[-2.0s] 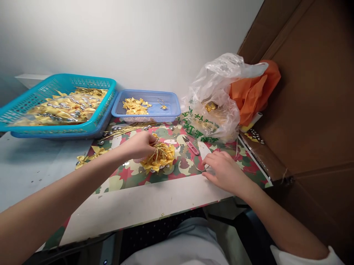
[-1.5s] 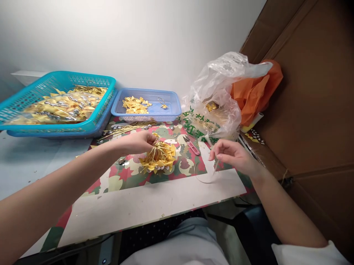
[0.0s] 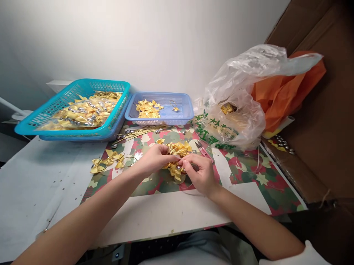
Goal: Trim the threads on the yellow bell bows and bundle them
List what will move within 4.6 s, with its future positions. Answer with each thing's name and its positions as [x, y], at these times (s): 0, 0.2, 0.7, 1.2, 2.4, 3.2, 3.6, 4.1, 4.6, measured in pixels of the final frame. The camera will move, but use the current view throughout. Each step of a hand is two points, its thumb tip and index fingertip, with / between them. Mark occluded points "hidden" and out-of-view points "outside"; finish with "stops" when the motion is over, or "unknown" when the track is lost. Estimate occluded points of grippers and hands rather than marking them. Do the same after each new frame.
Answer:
left hand: [181, 158]/[168, 159] [182, 158]/[170, 161] [181, 156]/[166, 160] [180, 157]/[165, 161] [169, 164]/[165, 169] [165, 167]/[166, 170] [166, 163]/[171, 168] [170, 162]/[169, 167] [173, 162]/[171, 168]
right hand: [185, 161]/[182, 171] [187, 163]/[190, 174] [184, 160]/[191, 169] [184, 160]/[185, 161] [186, 162]/[190, 162] [185, 160]/[184, 162] stops

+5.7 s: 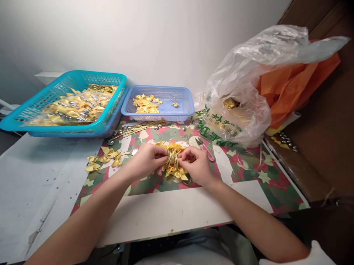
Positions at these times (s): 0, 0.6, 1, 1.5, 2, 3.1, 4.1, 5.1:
bundle of yellow bell bows: [174, 160] [174, 160] [173, 160] [173, 159] [172, 158] [173, 159] [178, 143] [166, 146]
white tie string: hidden hidden hidden hidden hidden hidden [144, 135] [172, 118]
left hand: [166, 161]/[164, 168] [166, 156]/[166, 164] [165, 154]/[162, 162] [160, 147]/[156, 153] [153, 137]/[150, 142] [148, 133]/[152, 141] [117, 106]/[110, 131] [179, 126]/[181, 121]
right hand: [181, 160]/[182, 162] [181, 159]/[182, 161] [183, 159]/[183, 159] [184, 160]/[187, 158] [188, 163]/[189, 159] [192, 159]/[191, 160] [199, 125]/[196, 125] [174, 114]/[170, 113]

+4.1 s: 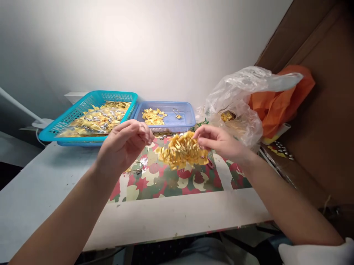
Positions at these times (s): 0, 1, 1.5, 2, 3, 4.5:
bundle of yellow bell bows: [183, 151] [172, 153] [172, 153] [171, 156] [165, 149] [178, 156]
white tie string: [157, 144] [178, 131] [176, 131] [172, 130] [170, 142] hidden
left hand: [140, 124]/[133, 142] [183, 137]/[185, 133] [177, 133]/[178, 138] [177, 135]/[178, 139] [174, 129]/[171, 134] [174, 137]/[177, 138]
right hand: [200, 136]/[197, 136] [179, 127]/[176, 127] [178, 129]/[176, 128] [176, 131]/[176, 134] [172, 155]/[174, 156] [174, 137]/[173, 139]

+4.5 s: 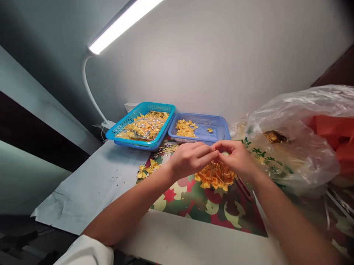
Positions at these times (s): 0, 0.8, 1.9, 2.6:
bundle of yellow bell bows: [216, 175] [206, 168] [211, 158] [189, 182]
white tie string: hidden [205, 162] [222, 146] [188, 159]
left hand: [215, 154]/[217, 155] [203, 147]/[209, 149] [211, 162]/[210, 165] [203, 174]/[198, 178]
right hand: [213, 153]/[210, 154] [207, 153]/[208, 155] [230, 137]/[228, 141] [203, 154]/[196, 161]

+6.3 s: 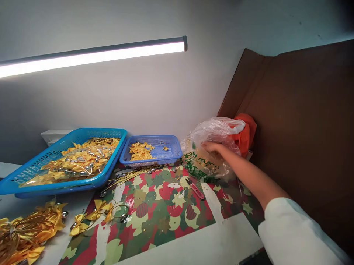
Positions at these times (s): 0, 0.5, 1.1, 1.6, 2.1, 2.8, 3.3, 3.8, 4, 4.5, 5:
pink thread snips: [195, 189] [195, 189] [195, 189] [195, 189] [195, 189] [194, 186] [204, 172] [180, 209] [188, 214] [184, 207] [181, 209]
handful of loose yellow bell bows: hidden hidden [193, 188] [160, 188] [171, 187] stops
single yellow bell bow: hidden hidden hidden hidden hidden hidden [152, 199] [166, 211] [168, 217] [167, 216] [164, 205]

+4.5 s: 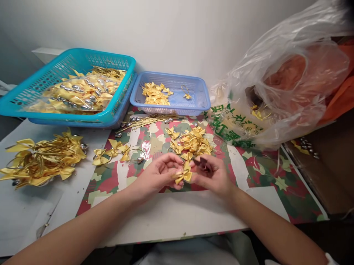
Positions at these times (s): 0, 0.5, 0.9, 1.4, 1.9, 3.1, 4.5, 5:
pink thread snips: [203, 165] [197, 164] [197, 162] [198, 161] [198, 165] [194, 164] [190, 166] [190, 166]
single yellow bell bow: [184, 174] [181, 161] [182, 161] [181, 161] [180, 161] [179, 164] [176, 163] [175, 163]
left hand: [185, 171]/[181, 166] [181, 164]/[176, 159] [182, 166]/[174, 161] [181, 165]/[172, 163] [181, 164]/[172, 162] [182, 165]/[173, 163] [181, 168]/[182, 157] [181, 167]/[181, 157]
right hand: [193, 179]/[189, 169] [197, 164]/[198, 167] [195, 163]/[199, 166] [196, 162]/[200, 166] [195, 164]/[198, 168] [193, 164]/[196, 170] [191, 170]/[196, 167] [192, 169]/[197, 166]

